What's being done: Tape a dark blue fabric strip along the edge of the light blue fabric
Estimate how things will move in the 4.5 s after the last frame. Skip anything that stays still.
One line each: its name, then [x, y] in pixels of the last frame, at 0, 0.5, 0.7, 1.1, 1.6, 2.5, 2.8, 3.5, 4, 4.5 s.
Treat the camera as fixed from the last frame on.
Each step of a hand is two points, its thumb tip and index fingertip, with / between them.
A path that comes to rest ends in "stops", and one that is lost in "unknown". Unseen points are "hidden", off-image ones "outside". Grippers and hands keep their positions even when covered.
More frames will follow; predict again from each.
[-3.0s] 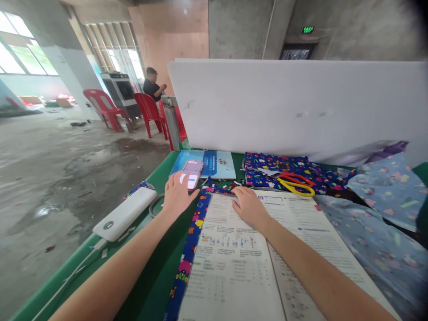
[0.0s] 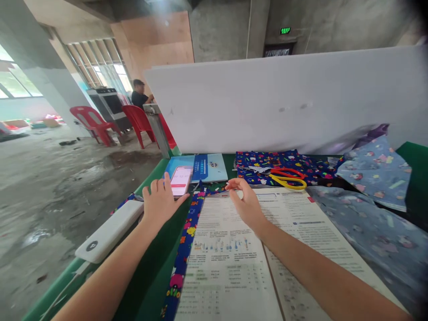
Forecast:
scissors with red and yellow handles: [282, 177] [282, 177] [282, 177] [282, 177] [282, 177] [282, 177] [282, 177] [282, 177] [280, 168] [275, 166]
left hand: [187, 192]/[168, 173] [213, 215]/[206, 195] [214, 214]/[207, 196] [219, 206]/[209, 191] [222, 208]/[214, 193] stops
right hand: [232, 191]/[229, 185] [230, 204]/[231, 202] [229, 204]/[231, 204] [230, 204]/[229, 203] [248, 191]/[240, 184] [258, 189]/[258, 191] [261, 191]/[257, 190] [291, 188]/[291, 185] [293, 175]/[294, 168] [313, 186]/[314, 183]

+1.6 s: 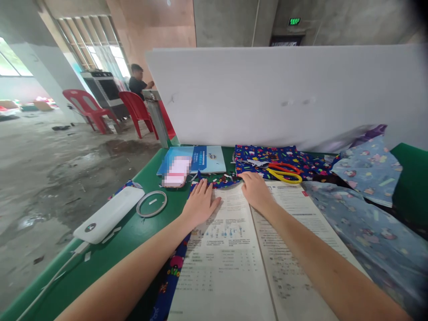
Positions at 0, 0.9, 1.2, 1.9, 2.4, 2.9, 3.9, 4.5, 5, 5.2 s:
scissors with red and yellow handles: [278, 171] [278, 171] [278, 171] [279, 171] [277, 162] [273, 160] stops
light blue patterned fabric: [358, 232] [358, 232] [358, 232] [358, 232] [358, 232] [358, 232] [358, 232] [358, 232] [352, 243] [350, 241]
right hand: [245, 182]/[238, 176] [255, 181]/[255, 183] [258, 183]/[254, 183] [287, 181]/[287, 179] [290, 169]/[291, 163] [308, 181]/[310, 178] [312, 174]/[311, 174] [290, 180]/[296, 182] [290, 181]/[298, 185] [291, 180]/[293, 185]

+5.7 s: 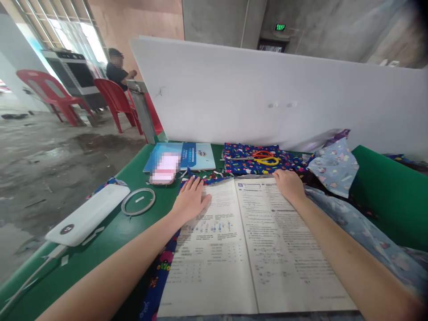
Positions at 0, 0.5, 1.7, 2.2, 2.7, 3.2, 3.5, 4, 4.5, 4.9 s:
thin roll of tape: [138, 202] [138, 202] [138, 202] [138, 202] [138, 202] [138, 204] [138, 206] [181, 198] [189, 195] [195, 197]
light blue patterned fabric: [344, 223] [347, 225] [338, 238] stops
left hand: [209, 195]/[202, 181] [209, 195]/[204, 180] [191, 186]/[195, 180] [204, 196]/[199, 181] [181, 193]/[186, 187] [157, 201]/[150, 194] [152, 208]/[146, 213] [184, 209]/[181, 211] [184, 215]/[187, 213] [184, 216]/[190, 217]
right hand: [275, 174]/[276, 177] [274, 175]/[273, 173] [221, 189]/[217, 186] [222, 188]/[220, 186] [233, 180]/[227, 179] [233, 180]/[228, 181] [232, 181]/[227, 181] [201, 209]/[195, 199] [197, 214]/[195, 211] [202, 205]/[205, 185]

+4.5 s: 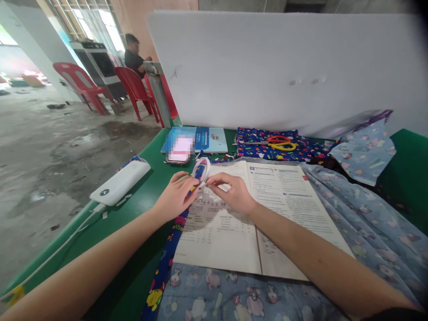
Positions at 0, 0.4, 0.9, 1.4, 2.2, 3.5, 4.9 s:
thin roll of tape: [201, 171] [207, 174] [202, 176] [209, 183] [203, 179] [211, 181] [203, 176]
left hand: [197, 189]/[200, 188] [197, 190]/[202, 191] [189, 185]/[205, 169] [199, 193]/[209, 200] [185, 186]/[200, 180] [203, 200]/[206, 195] [201, 195]/[211, 184]
right hand: [209, 187]/[207, 184] [214, 179]/[217, 162] [205, 193]/[205, 184] [217, 184]/[204, 174] [205, 195]/[198, 185] [221, 181]/[208, 164] [204, 193]/[206, 194]

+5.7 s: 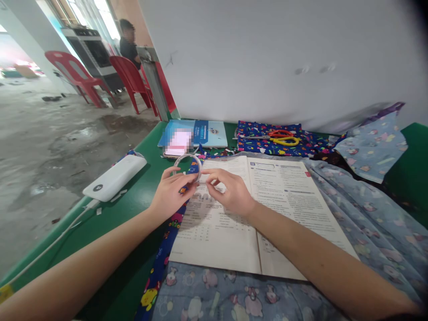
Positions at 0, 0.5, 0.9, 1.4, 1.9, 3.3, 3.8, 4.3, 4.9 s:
thin roll of tape: [187, 169] [188, 168] [189, 170] [192, 172] [191, 174] [191, 178] [189, 179] [188, 176] [189, 176]
left hand: [194, 183]/[197, 182] [196, 184]/[201, 181] [197, 185]/[201, 182] [198, 185]/[199, 185] [199, 188]/[201, 186] [199, 189]/[199, 191] [199, 189]/[197, 192] [200, 188]/[197, 190] [200, 188]/[199, 189]
right hand: [210, 185]/[208, 186] [206, 192]/[203, 175] [208, 186]/[207, 185] [206, 187]/[203, 187] [205, 190]/[205, 190] [205, 192]/[212, 194] [207, 192]/[210, 197] [207, 189]/[210, 193] [205, 190]/[206, 190]

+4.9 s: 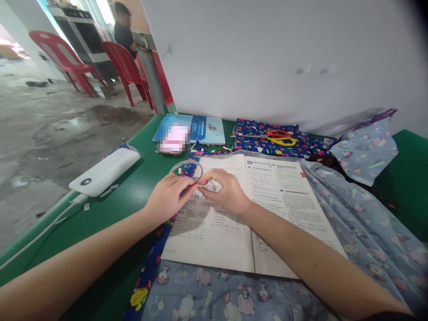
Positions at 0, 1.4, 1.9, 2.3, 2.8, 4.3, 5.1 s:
thin roll of tape: [185, 172] [164, 177] [146, 177] stops
small piece of tape: hidden [197, 186] [195, 183] [198, 183] [197, 184] [199, 197] [197, 187]
left hand: [196, 186]/[194, 186] [182, 177]/[166, 185] [173, 173]/[183, 165] [194, 184]/[197, 182] [195, 183]/[196, 183] [197, 199]/[199, 200] [192, 185]/[196, 186]
right hand: [201, 188]/[202, 188] [202, 190]/[194, 189] [204, 187]/[194, 183] [203, 186]/[199, 175] [199, 187]/[200, 174] [197, 198]/[208, 201] [201, 193]/[202, 193]

